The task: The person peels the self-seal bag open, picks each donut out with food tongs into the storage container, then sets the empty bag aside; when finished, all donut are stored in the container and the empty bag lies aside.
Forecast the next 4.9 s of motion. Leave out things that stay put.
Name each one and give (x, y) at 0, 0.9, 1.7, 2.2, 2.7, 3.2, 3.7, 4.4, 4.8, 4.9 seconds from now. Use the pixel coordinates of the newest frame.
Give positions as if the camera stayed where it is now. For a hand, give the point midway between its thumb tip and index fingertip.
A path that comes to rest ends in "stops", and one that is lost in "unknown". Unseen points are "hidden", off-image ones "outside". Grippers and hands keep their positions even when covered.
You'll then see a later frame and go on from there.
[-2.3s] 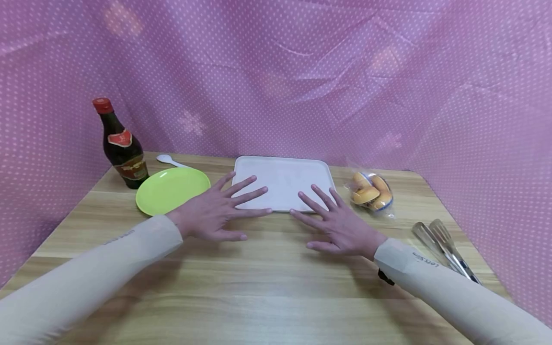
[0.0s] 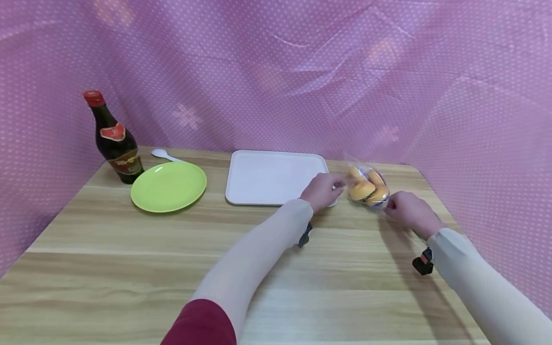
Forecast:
clear plastic self-seal bag: (367, 186) (358, 230) (347, 236) (329, 232) (275, 232) stops
chocolate sprinkled donut: hidden (377, 238) (364, 244) (344, 243) (289, 238) (283, 239) stops
blue frosted donut: hidden (362, 224) (353, 225) (336, 223) (285, 217) (278, 218) stops
blue frosted donut: hidden hidden (335, 248) (313, 244) (256, 237) (250, 239) stops
golden donut with dark frosting: hidden (339, 231) (329, 232) (310, 227) (256, 218) (249, 222) stops
left hand: (342, 187) (313, 208) (305, 214) (288, 207) (237, 200) (233, 189) (274, 198) (271, 204) stops
right hand: (384, 214) (343, 260) (370, 222) (352, 227) (310, 227) (310, 221) (301, 191) (295, 193) (303, 194) (303, 193)

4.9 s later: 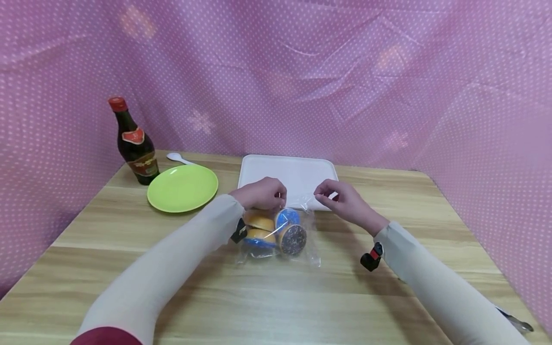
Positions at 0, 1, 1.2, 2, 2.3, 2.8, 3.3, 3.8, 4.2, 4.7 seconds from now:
right hand: (312, 196) (310, 208) (316, 210) (307, 218) (307, 217) (321, 223) (313, 228) (317, 232) (321, 232) (314, 240)

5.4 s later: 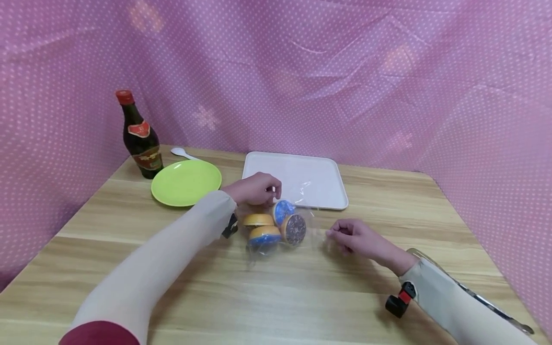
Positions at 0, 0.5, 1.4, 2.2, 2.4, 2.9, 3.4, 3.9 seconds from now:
chocolate sprinkled donut: (293, 229) (296, 232) (293, 236) (287, 239) stops
left hand: (271, 198) (276, 197) (280, 199) (281, 201) (281, 201) (281, 198) (264, 188) (245, 193)
right hand: (326, 240) (318, 241) (320, 255) (322, 271) (324, 268) (325, 226) (315, 214) (315, 213)

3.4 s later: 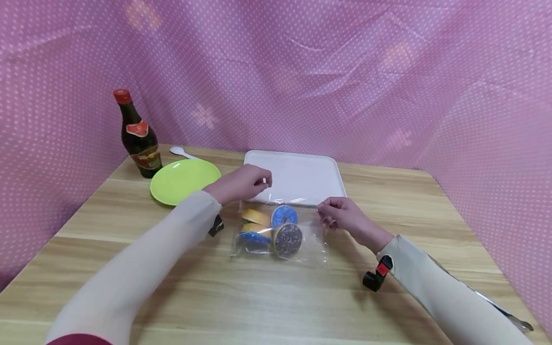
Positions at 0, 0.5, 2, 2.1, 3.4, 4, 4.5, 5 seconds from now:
metal food tongs: (474, 292) (474, 292) (474, 292) (474, 292) (474, 292) (453, 285) (434, 265) (372, 230)
left hand: (264, 187) (244, 192) (245, 199) stops
right hand: (314, 212) (314, 211) (320, 205) (320, 204) (418, 254) (443, 293) (427, 272) (376, 237)

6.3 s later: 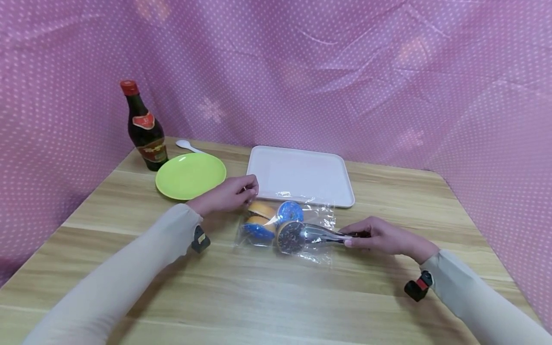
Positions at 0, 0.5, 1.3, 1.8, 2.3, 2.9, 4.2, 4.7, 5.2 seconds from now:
metal food tongs: (338, 238) (356, 237) (400, 209) (339, 181) (313, 175) (308, 175) (384, 201) (372, 229) (351, 224)
chocolate sprinkled donut: (291, 237) (307, 231) (350, 185) (300, 161) (280, 154) (274, 155) stops
right hand: (337, 241) (356, 241) (393, 213) (335, 187) (306, 177) (300, 177) (375, 203) (367, 232) (345, 228)

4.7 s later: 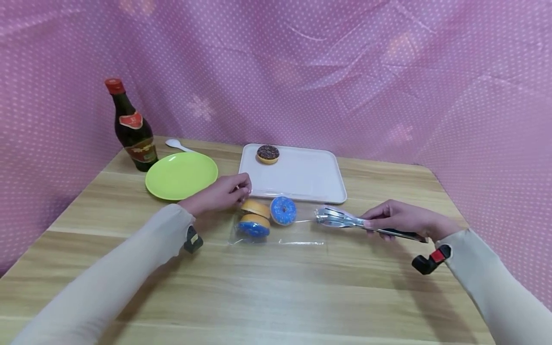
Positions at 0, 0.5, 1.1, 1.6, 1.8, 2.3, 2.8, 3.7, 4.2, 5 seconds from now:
metal food tongs: (364, 224) (343, 220) (333, 219) (361, 223) (382, 228) (394, 202) (348, 180) (340, 178) (347, 174) (379, 204)
blue frosted donut: (283, 211) (283, 211) (283, 211) (308, 214) (327, 215) (348, 179) (312, 157) (305, 159) stops
right hand: (359, 227) (337, 224) (328, 223) (355, 227) (375, 229) (384, 205) (342, 180) (330, 181) (340, 175) (374, 207)

